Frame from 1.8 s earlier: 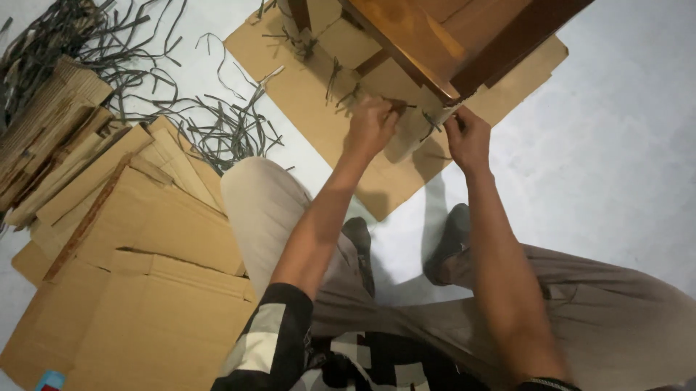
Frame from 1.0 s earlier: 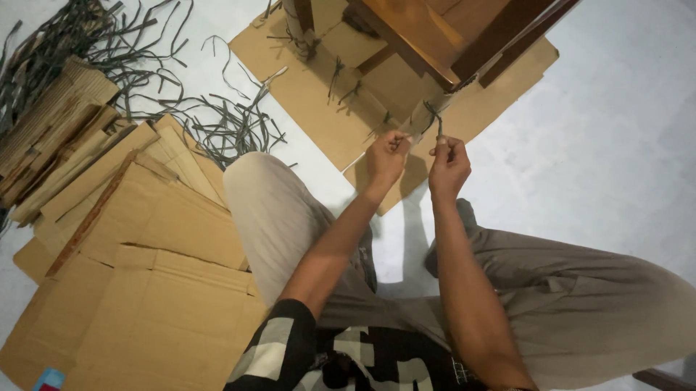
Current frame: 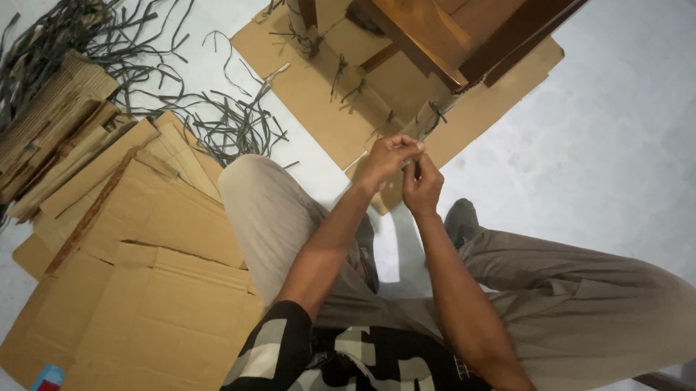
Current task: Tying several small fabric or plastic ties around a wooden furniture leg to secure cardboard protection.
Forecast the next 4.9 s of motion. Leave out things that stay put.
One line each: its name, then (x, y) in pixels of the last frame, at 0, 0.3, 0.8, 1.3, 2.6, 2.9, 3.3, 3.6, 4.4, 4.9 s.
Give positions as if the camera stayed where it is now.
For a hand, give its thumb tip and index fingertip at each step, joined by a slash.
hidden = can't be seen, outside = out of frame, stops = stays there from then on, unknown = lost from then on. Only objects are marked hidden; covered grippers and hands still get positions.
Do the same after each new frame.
dark gray tie strip: (419, 144) (418, 148) (417, 149) (410, 141) (418, 128) (414, 135) (418, 135) (418, 127) (423, 125) (424, 129)
left hand: (421, 147)/(418, 147) (419, 149)/(418, 150) (408, 161)/(413, 159) (397, 148)/(400, 149) (413, 142)/(417, 133) (403, 144)/(407, 139) (404, 140)/(402, 141) (391, 134)/(395, 136) (392, 137)/(400, 134) (398, 148)/(412, 146)
right hand: (413, 159)/(410, 166) (428, 146)/(425, 152) (421, 139)/(422, 142) (419, 146)/(414, 138) (422, 139)/(419, 139) (421, 143)/(416, 140) (430, 141)/(432, 139) (441, 134)/(443, 138) (456, 136)/(454, 136) (436, 146)/(436, 132)

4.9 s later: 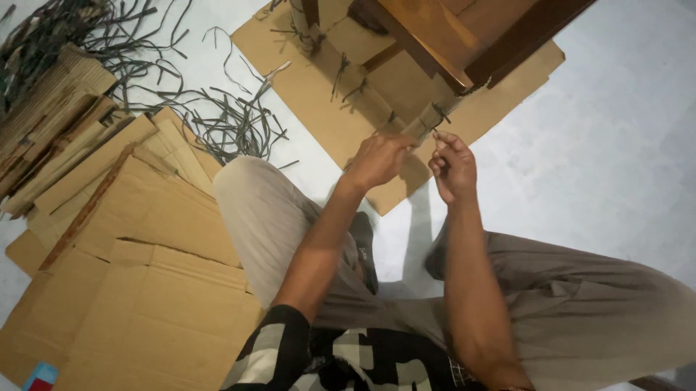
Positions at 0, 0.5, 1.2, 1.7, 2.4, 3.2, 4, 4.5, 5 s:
left hand: (401, 148)/(414, 146) (411, 144)/(420, 142) (423, 133)/(420, 135) (423, 129)/(423, 134) (424, 132)/(423, 134) (417, 133)/(415, 132) (422, 125)/(419, 120) (424, 125)/(424, 120) (419, 129)/(426, 118)
right hand: (439, 147)/(438, 133) (425, 140)/(425, 133) (424, 144)/(422, 140) (429, 139)/(431, 137) (428, 140)/(431, 136) (424, 143)/(421, 135) (422, 145)/(422, 148) (415, 148)/(414, 152) (415, 156)/(414, 155)

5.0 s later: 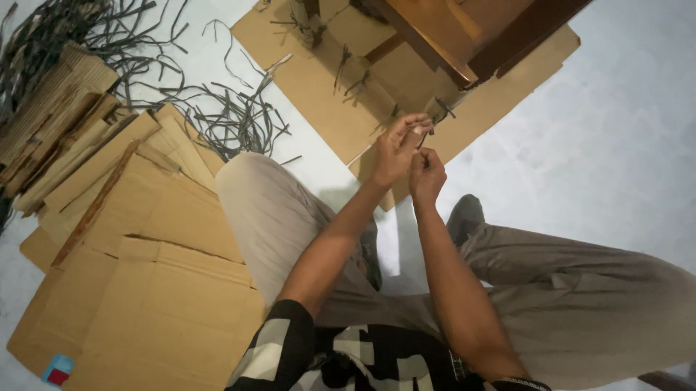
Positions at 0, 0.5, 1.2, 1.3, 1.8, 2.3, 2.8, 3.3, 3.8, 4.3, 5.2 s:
dark gray tie strip: (425, 133) (421, 115) stops
dark gray tie strip: hidden hidden (290, 170) (290, 168) (341, 159) (371, 137) (423, 190) (447, 150) (439, 138) (435, 134) (415, 143)
left hand: (420, 127)/(427, 116) (363, 150)/(364, 142) (312, 170)/(310, 159) (313, 169)/(310, 158) (394, 164)/(399, 159) (346, 134)/(344, 118) (384, 130)/(384, 116) (409, 109)/(418, 97) (396, 126)/(395, 128) (406, 137)/(407, 138) (418, 144)/(417, 143)
right hand: (418, 154)/(417, 153) (384, 175)/(381, 171) (375, 186)/(375, 182) (377, 184)/(375, 180) (385, 179)/(377, 168) (405, 155)/(404, 161) (472, 165)/(467, 173) (439, 115)/(435, 118) (442, 122)/(443, 130) (438, 139)/(434, 143) (415, 153)/(411, 154)

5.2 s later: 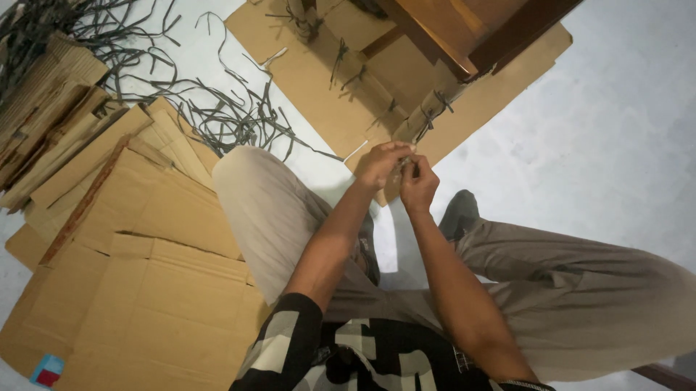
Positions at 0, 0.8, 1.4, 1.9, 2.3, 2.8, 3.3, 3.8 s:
dark gray tie strip: (411, 150) (412, 147) (409, 142) (413, 144) (413, 139) (410, 143) (414, 135) (414, 132)
left hand: (413, 151)/(412, 150) (402, 160)/(408, 149) (401, 142)/(400, 143) (410, 140)/(409, 141) (406, 146)/(411, 137) (401, 143)/(400, 143) (394, 140)/(391, 144) (386, 137)/(385, 142)
right hand: (411, 161)/(407, 161) (415, 146)/(416, 144) (411, 148)/(410, 146) (417, 148)/(420, 143) (415, 147)/(414, 145) (416, 146)/(416, 142) (433, 138)/(435, 141) (440, 140)/(443, 144)

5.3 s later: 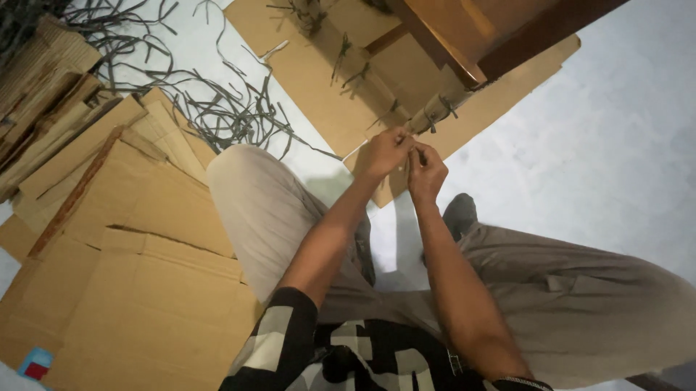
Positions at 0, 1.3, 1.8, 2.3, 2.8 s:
right hand: (411, 150)/(413, 146) (410, 149)/(408, 141) (407, 151)/(409, 143) (410, 155)/(409, 156) (403, 156)/(403, 159)

